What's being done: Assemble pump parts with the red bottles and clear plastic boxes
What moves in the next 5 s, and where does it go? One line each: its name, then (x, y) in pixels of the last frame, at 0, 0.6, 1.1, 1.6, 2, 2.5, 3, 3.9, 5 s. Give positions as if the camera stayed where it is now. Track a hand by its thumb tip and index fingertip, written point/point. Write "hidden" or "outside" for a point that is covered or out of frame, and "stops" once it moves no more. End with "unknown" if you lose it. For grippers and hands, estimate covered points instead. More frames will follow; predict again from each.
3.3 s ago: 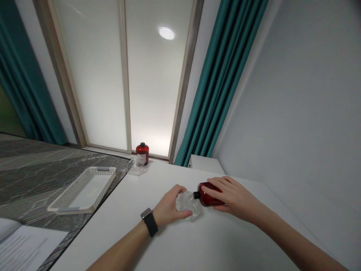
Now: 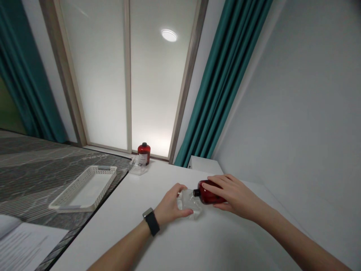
red bottle: (212, 192) (212, 194) (211, 192) (202, 181) stops
left hand: (190, 211)/(188, 193) (190, 212)/(188, 193) (188, 210)/(187, 192) (187, 210)/(186, 192) (187, 209)/(185, 192) (188, 211)/(186, 192) (190, 215)/(188, 196) (187, 218)/(187, 194) (182, 212)/(185, 195)
right hand: (214, 203)/(201, 186) (215, 205)/(206, 183) (210, 194)/(218, 173) (199, 184)/(210, 167) (201, 185)/(212, 169) (196, 214)/(202, 187) (194, 215)/(200, 188) (196, 215)/(198, 191) (212, 200)/(208, 197)

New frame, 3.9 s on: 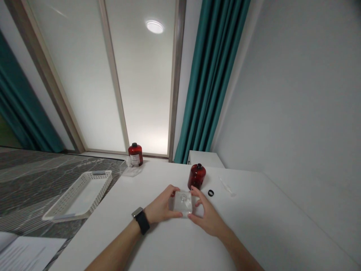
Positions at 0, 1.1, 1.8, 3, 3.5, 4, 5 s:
white pump with tube: (228, 187) (228, 187) (229, 188) (213, 192) (206, 189) (191, 190) (186, 195)
left hand: (181, 216)/(181, 192) (176, 210)/(179, 193) (175, 208)/(178, 192) (176, 212)/(179, 193) stops
right hand: (192, 212)/(193, 187) (208, 194)/(204, 192) (226, 189)/(227, 186) (215, 194)/(215, 191) (206, 191)/(205, 188) (194, 192)/(189, 184) (185, 200)/(186, 184)

